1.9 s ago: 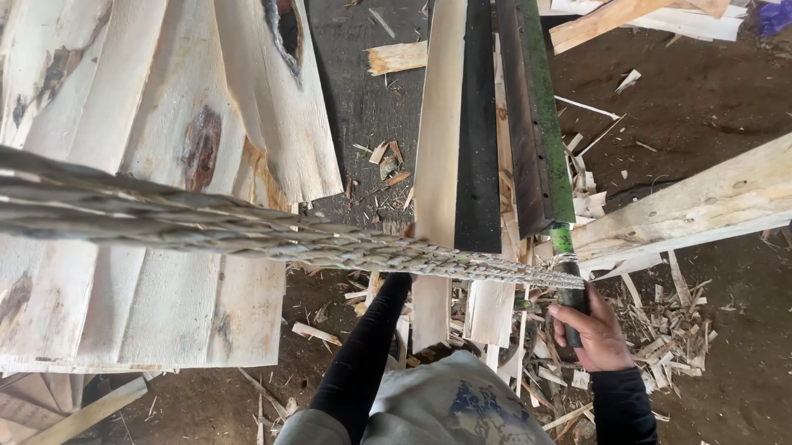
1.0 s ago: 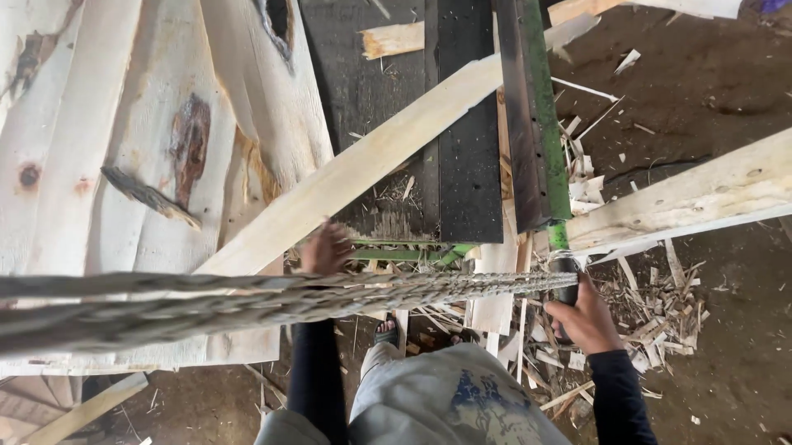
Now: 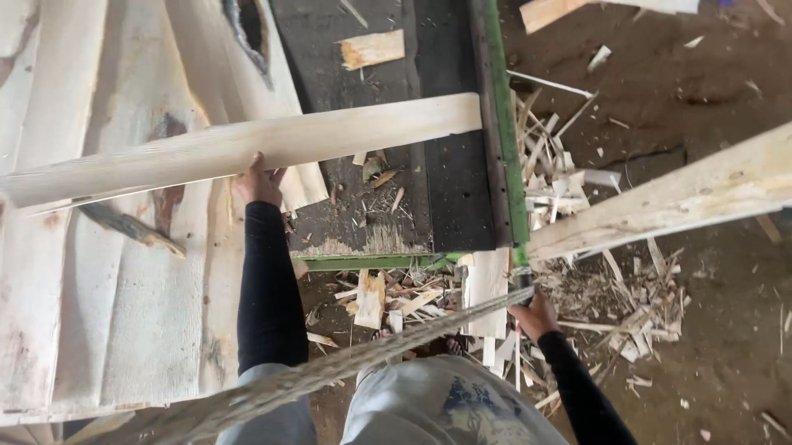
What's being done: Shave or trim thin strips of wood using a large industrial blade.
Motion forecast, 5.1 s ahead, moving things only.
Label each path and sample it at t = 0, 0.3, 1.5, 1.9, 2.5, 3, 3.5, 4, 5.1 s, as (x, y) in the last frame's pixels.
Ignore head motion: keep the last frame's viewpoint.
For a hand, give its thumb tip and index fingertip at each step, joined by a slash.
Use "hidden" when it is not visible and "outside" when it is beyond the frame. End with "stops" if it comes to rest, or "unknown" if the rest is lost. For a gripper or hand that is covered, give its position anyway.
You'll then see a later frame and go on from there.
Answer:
green lever cutter blade with black handle: (502, 148) (524, 129) (526, 118) (527, 122) (530, 121) (539, 129) (511, 152) (531, 134) (525, 121)
long pale veneer strip: (247, 148) (223, 129) (403, 191) (391, 182) (382, 176) (315, 163) (321, 165) (348, 184) (423, 219)
left hand: (258, 153)/(256, 146) (218, 140)/(200, 139) (393, 287)/(387, 268) (315, 257)/(302, 242) (327, 233)/(331, 227) (305, 175)/(305, 172) (307, 177)/(307, 173) (320, 170)/(320, 172) (421, 251)/(421, 244)
right hand: (513, 303)/(523, 287) (548, 299)/(552, 283) (542, 289)/(551, 266) (544, 290)/(553, 261) (548, 286)/(563, 250) (568, 297)/(572, 261) (519, 300)/(529, 284) (548, 287)/(534, 276) (469, 325)/(467, 307)

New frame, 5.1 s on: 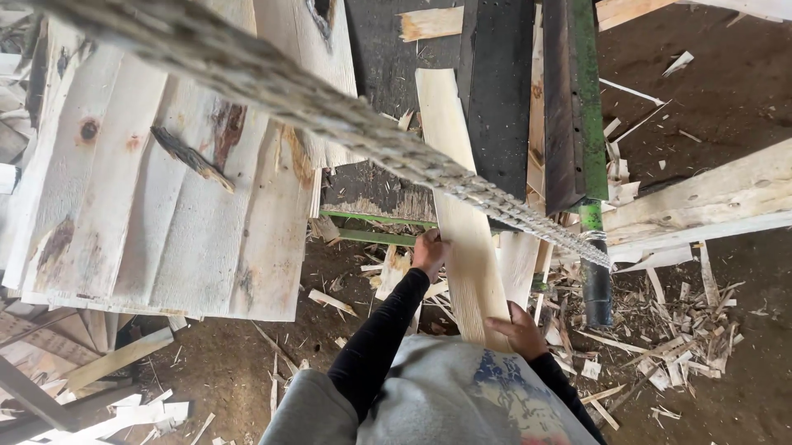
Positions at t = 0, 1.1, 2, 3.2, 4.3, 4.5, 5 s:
long pale veneer strip: (460, 210) (375, 219) (237, 390) hidden hidden hidden hidden
wide veneer sheet with a long hole: (520, 253) (520, 253) (520, 253) (520, 253) (628, 193) (616, 197) (740, 184)
left hand: (453, 241)/(454, 235) (435, 286)/(431, 273) (286, 414)/(285, 404) (411, 315)/(414, 304) (465, 280)/(465, 278) (473, 292)/(471, 291) (472, 289)/(472, 291)
right hand: (490, 320)/(489, 303) (511, 312)/(514, 292) (391, 366)/(385, 347) (470, 334)/(482, 325) (541, 337)/(544, 335) (523, 343)/(531, 335) (605, 295)/(607, 297)

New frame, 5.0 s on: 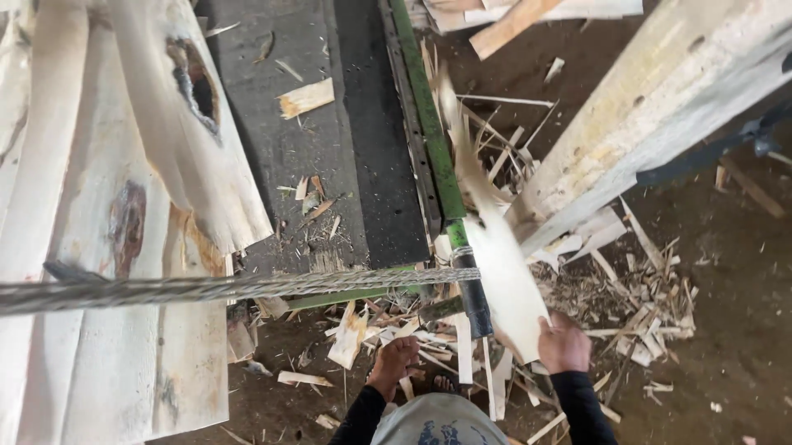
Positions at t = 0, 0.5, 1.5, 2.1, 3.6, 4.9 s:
wide veneer sheet with a long hole: (493, 229) (536, 176) (333, 168) (329, 187) (339, 228) (338, 230)
left hand: (415, 345)/(418, 346) (403, 346)/(408, 338) (363, 305)/(386, 286) (336, 324)/(342, 319) (345, 331)/(349, 325) (295, 370)/(299, 361)
right hand: (537, 319)/(543, 320) (578, 274)/(580, 290) (422, 241)/(417, 241) (521, 233)/(520, 222) (416, 311)/(414, 296) (489, 297)/(487, 278)

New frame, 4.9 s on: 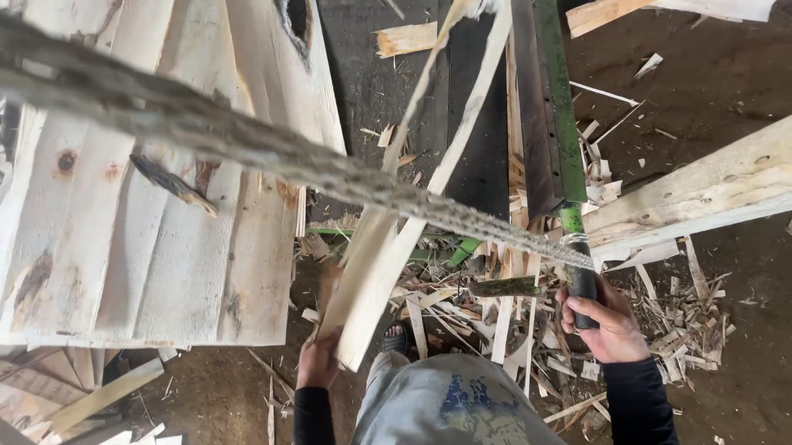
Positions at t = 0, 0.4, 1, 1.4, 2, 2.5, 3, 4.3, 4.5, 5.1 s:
green lever cutter blade with black handle: (552, 124) (531, 102) (554, 121) (544, 95) (531, 121) (514, 147) (541, 120) (548, 129) (536, 144) (540, 152)
wide veneer sheet with a long hole: (408, 198) (437, 221) (449, 174) (461, 169) (449, 170) (438, 169) (446, 154) (499, 189) (490, 176) (495, 169)
left hand: (335, 328)/(337, 320) (314, 291)/(322, 289) (394, 166)/(386, 173) (416, 154)/(409, 156) (414, 156)/(404, 162) (406, 161)/(392, 165) (423, 191)/(422, 182) (492, 211)/(484, 206) (485, 200)/(470, 192) (487, 190)/(471, 182)
right hand: (575, 301)/(571, 281) (565, 289)/(569, 269) (549, 294)/(556, 273) (571, 281)/(581, 260) (542, 294)/(550, 277) (520, 305)/(537, 286) (551, 290)/(559, 283) (551, 286)/(561, 264) stops

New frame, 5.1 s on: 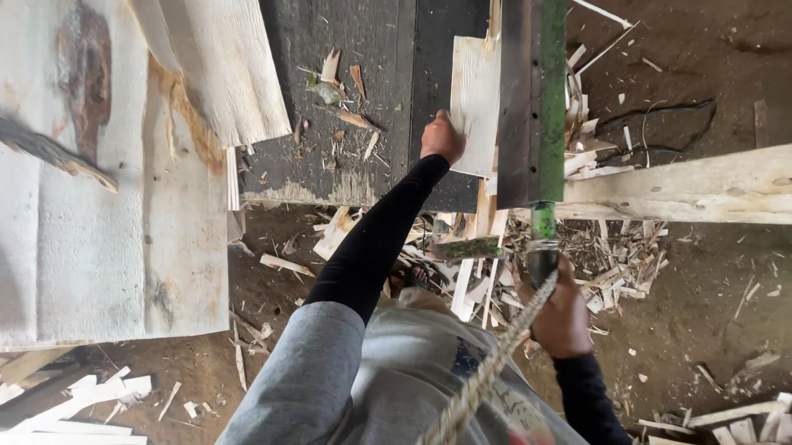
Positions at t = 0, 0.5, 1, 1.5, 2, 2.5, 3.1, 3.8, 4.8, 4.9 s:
green lever cutter blade with black handle: (535, 111) (510, 106) (519, 68) (539, 59) (568, 86) outside stops
wide veneer sheet with a long hole: (476, 108) (438, 108) (428, 157) hidden hidden hidden hidden hidden hidden hidden
forked veneer sheet with yellow-stained edge: hidden hidden hidden hidden hidden (598, 162) (529, 178) (555, 123) (506, 9) outside
left hand: (464, 134)/(445, 123) (452, 145)/(433, 134) (423, 190)/(412, 173) (344, 95)/(288, 74) (506, 233)/(498, 202) (445, 171)/(438, 150) (434, 145)/(416, 124) (441, 144)/(421, 121) outside outside
right hand: (522, 281)/(535, 256) (495, 278)/(508, 256) (498, 274)/(511, 262) (508, 278)/(521, 256) (497, 272)/(509, 246) (497, 265)/(501, 246) (458, 204)/(462, 201) (523, 149)/(538, 142) (477, 226)/(473, 150) (572, 141)/(653, 69)

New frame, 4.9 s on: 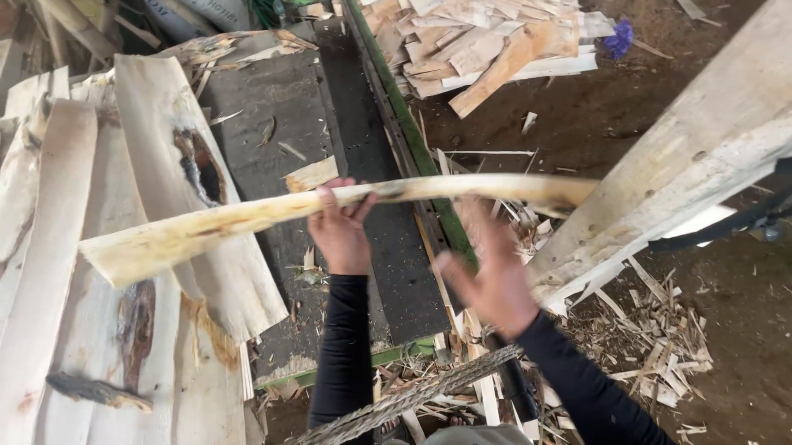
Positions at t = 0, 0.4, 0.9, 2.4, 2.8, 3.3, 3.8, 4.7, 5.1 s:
forked veneer sheet with yellow-stained edge: (371, 194) (377, 201) (597, 81) (403, 252) (409, 265) (389, 275) (384, 289) (214, 311) (259, 282)
narrow tapered veneer piece: hidden hidden hidden hidden hidden hidden hidden (360, 271) (337, 266)
left hand: (322, 192)/(342, 185) (291, 213)/(303, 203) (444, 234)/(424, 200) (398, 318)/(395, 304) (407, 334)/(402, 324) (393, 346)/(386, 350) (387, 348)/(392, 344) (270, 355)/(243, 344) (217, 356)/(183, 348)
right hand: (446, 263)/(469, 206) (514, 186)/(518, 165) (537, 38)/(551, 35) (494, 328)/(489, 324) (469, 324)/(469, 324) (445, 332)/(443, 332) (429, 332)/(444, 338) (366, 315)/(385, 292) (386, 353)/(396, 325)

